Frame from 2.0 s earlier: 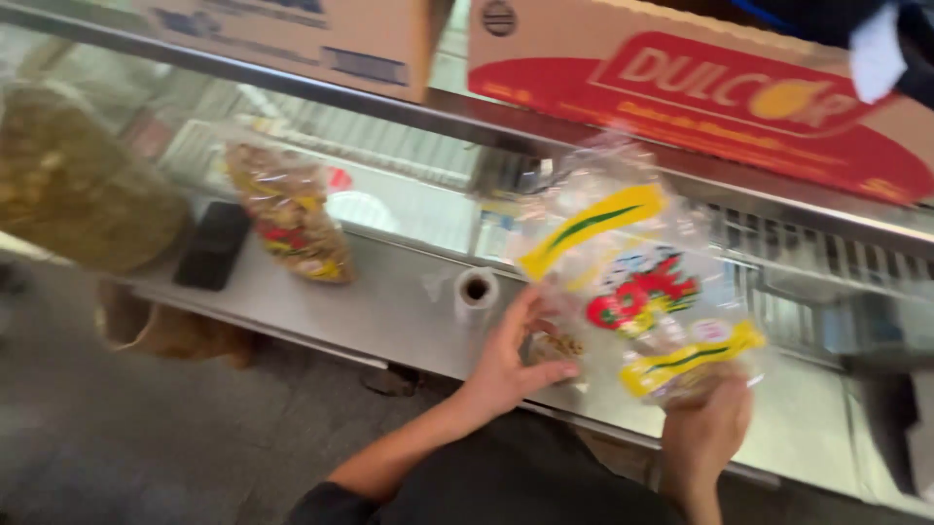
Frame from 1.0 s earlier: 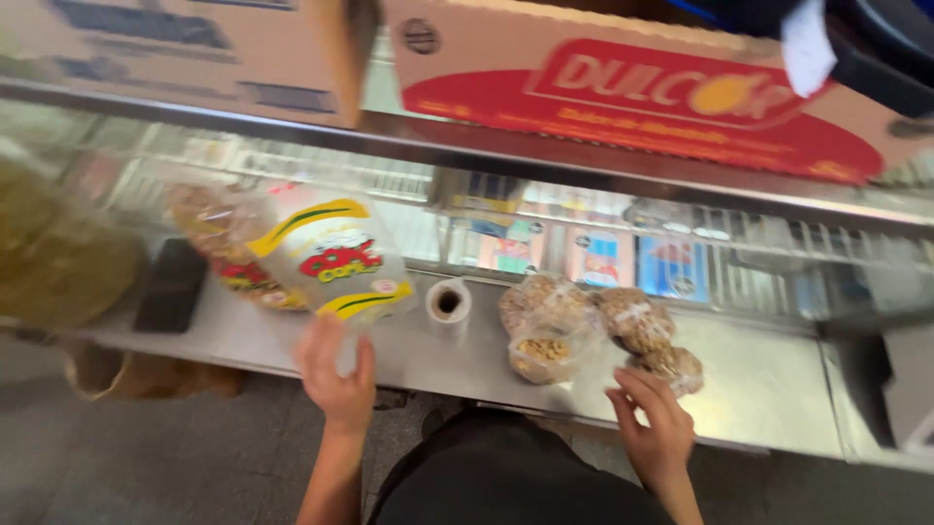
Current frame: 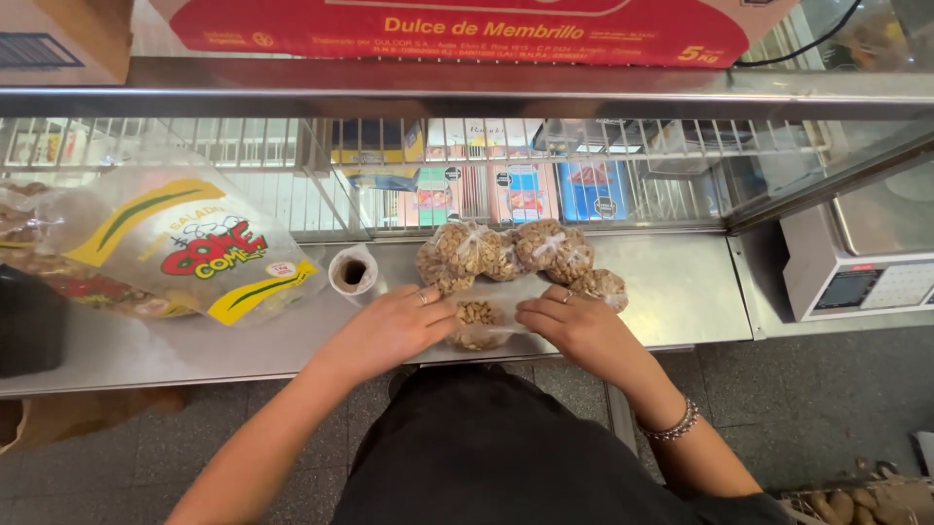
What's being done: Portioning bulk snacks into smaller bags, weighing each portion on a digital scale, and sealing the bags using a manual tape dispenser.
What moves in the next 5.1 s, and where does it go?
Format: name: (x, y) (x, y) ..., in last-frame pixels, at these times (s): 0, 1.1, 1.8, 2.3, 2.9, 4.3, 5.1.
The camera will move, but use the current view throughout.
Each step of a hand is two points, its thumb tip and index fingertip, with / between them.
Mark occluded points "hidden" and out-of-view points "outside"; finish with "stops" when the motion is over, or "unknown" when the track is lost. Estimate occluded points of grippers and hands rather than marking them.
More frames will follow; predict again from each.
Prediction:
small clear bag of peanuts: (479, 321) (471, 347) (472, 341) (467, 329) (464, 336) (499, 332) (487, 331)
left hand: (449, 325)/(450, 324) (467, 337)/(481, 334) (467, 324)/(469, 317) (467, 319)/(458, 318) (460, 315)/(474, 310) (483, 333)/(479, 332) (471, 313)/(471, 309)
right hand: (531, 321)/(525, 325) (478, 372)/(486, 371) (482, 312)/(476, 307) (461, 344)/(470, 286) (471, 326)/(463, 316) (503, 319)/(492, 318) (497, 326)/(501, 314)

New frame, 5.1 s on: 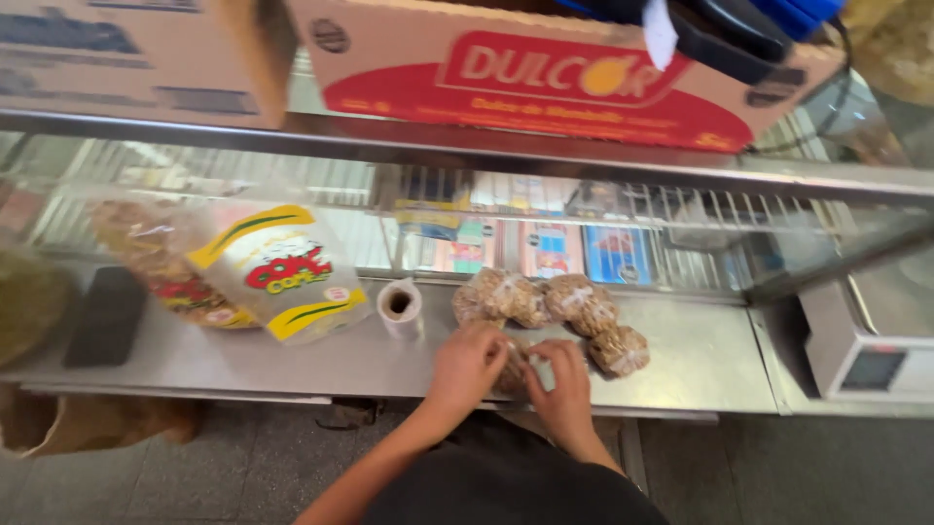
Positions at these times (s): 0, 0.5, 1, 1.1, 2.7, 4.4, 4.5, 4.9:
small clear bag of peanuts: (512, 373) (509, 357) (518, 364) (521, 370) outside stops
left hand: (503, 348)/(503, 345) (524, 358)/(529, 358) (540, 364)/(530, 329) (550, 382)/(539, 330) (616, 343)/(597, 325) unknown
right hand: (526, 363)/(532, 351) (528, 365)/(536, 366) (570, 365)/(576, 346) (588, 361)/(596, 342) outside outside outside outside

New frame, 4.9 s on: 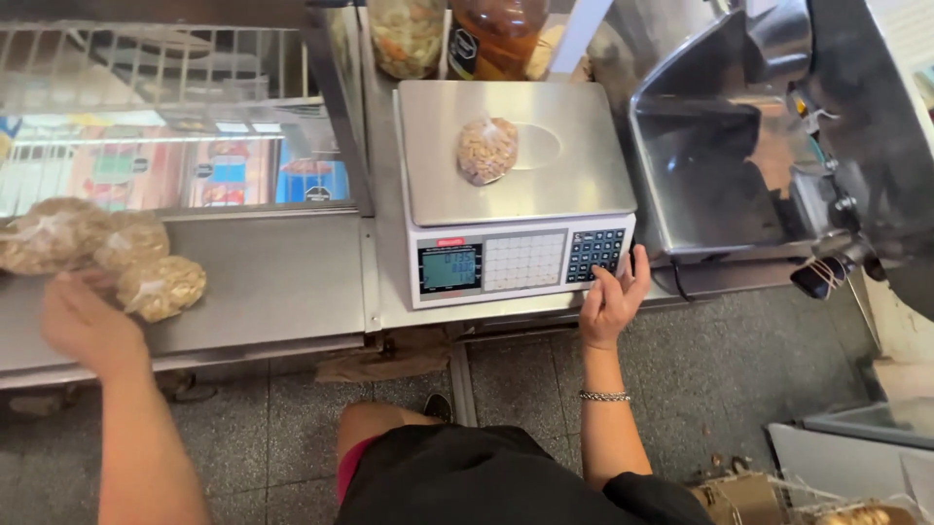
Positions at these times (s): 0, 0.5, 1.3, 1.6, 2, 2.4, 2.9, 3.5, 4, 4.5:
blue price label gun: hidden hidden hidden hidden hidden hidden hidden hidden outside (41, 345)
left hand: (58, 280)/(97, 279) (55, 275)/(101, 276) (54, 279)/(95, 276) (57, 277)/(95, 278) (53, 280)/(94, 276) (59, 281)/(89, 275) (62, 284)/(68, 267) (46, 310)/(76, 283) outside (60, 387)/(33, 269)
right hand: (605, 281)/(593, 269) (608, 278)/(593, 267) (612, 276)/(619, 257) (610, 273)/(619, 259) (616, 279)/(623, 257) (606, 271)/(624, 233) outside unknown

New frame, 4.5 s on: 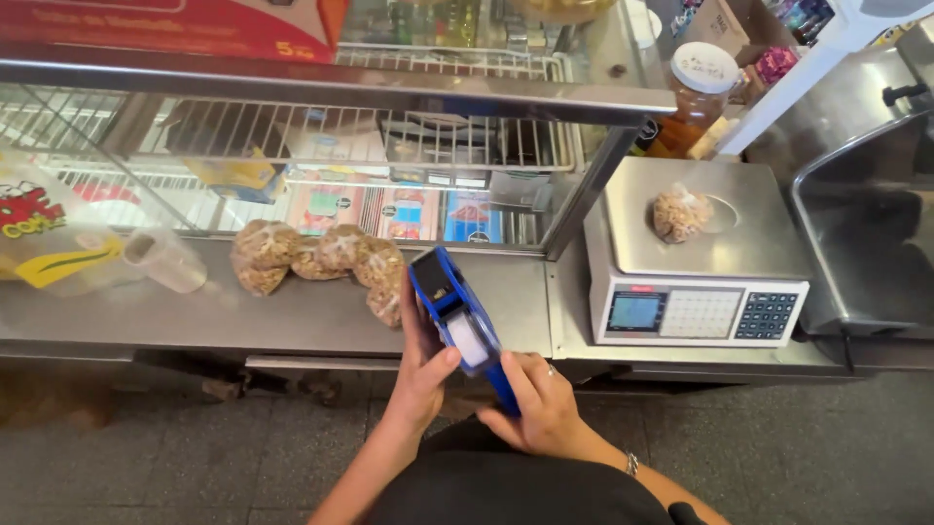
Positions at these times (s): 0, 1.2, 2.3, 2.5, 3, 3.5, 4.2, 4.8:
blue price label gun: (458, 318) (560, 341) (556, 349) (556, 351) (556, 354) (553, 351) (547, 346) (548, 345)
left hand: (457, 349)/(406, 271) (556, 403)/(527, 290) (556, 406)/(532, 295) (555, 408)/(532, 296) (551, 409)/(530, 297) (551, 403)/(529, 295) (544, 392)/(521, 291) (547, 393)/(523, 292)
right hand: (480, 410)/(507, 355) (586, 326)/(569, 338) (588, 336)/(568, 342) (589, 337)/(568, 343) (592, 342)/(570, 346) (590, 338)/(569, 342) (588, 334)/(566, 341) (588, 325)/(573, 348)

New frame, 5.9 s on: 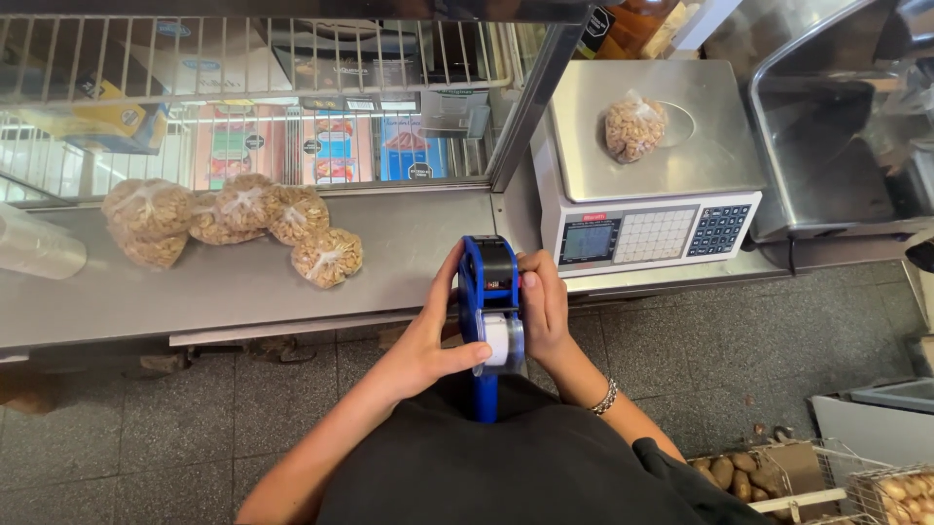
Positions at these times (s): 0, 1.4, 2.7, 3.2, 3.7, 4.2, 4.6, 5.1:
blue price label gun: (490, 305) (497, 312) (492, 307) (491, 305) (493, 307) (528, 262) (716, 284) (729, 174)
left hand: (493, 351)/(460, 236) (498, 366)/(469, 245) (494, 363)/(466, 244) (490, 361)/(462, 243) (493, 363)/(464, 245) (566, 342)/(475, 201) (681, 228)/(680, 161) (644, 164)/(663, 96)
right hand: (534, 273)/(513, 286) (538, 270)/(534, 309) (542, 280)/(522, 287) (538, 285)/(523, 277) (541, 286)/(523, 277) (513, 387)/(529, 308) (662, 313)/(662, 335) (715, 226)/(722, 256)

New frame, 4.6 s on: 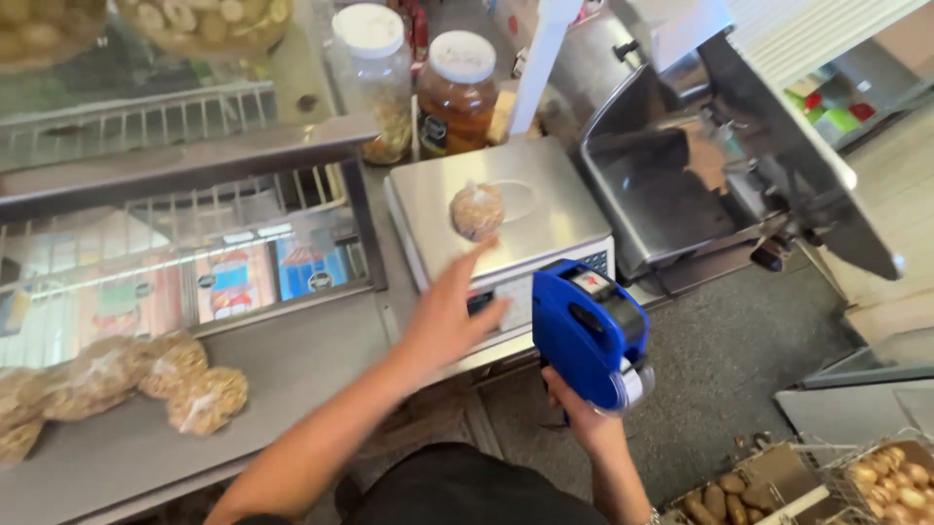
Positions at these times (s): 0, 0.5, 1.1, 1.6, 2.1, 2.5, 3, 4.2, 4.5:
small clear bag of peanuts: (476, 211) (482, 210) (483, 214) (482, 218) (482, 218) (499, 211) (332, 321) (355, 326) (355, 326)
small clear bag of peanuts: (207, 400) (207, 400) (207, 400) (267, 402) (573, 225) (534, 194) stops
blue price label gun: (588, 332) (549, 240) (605, 317) (526, 375) (587, 386) (667, 351) (645, 339) (731, 281) (717, 288)
left hand: (509, 300)/(496, 241) (490, 242)/(487, 183) (499, 231)/(480, 192) (279, 418)/(255, 384) (570, 241)/(582, 202) (507, 230)/(503, 191) (355, 333)/(318, 296) (502, 319)/(484, 283) (511, 318)/(493, 282)
right hand: (550, 372)/(556, 393) (551, 286)/(567, 311) (571, 365)/(560, 373) (544, 429)/(537, 403) (601, 433)/(602, 353) (682, 391)/(675, 364) (653, 384)/(628, 347) (690, 327)/(683, 284) (685, 335)/(674, 288)

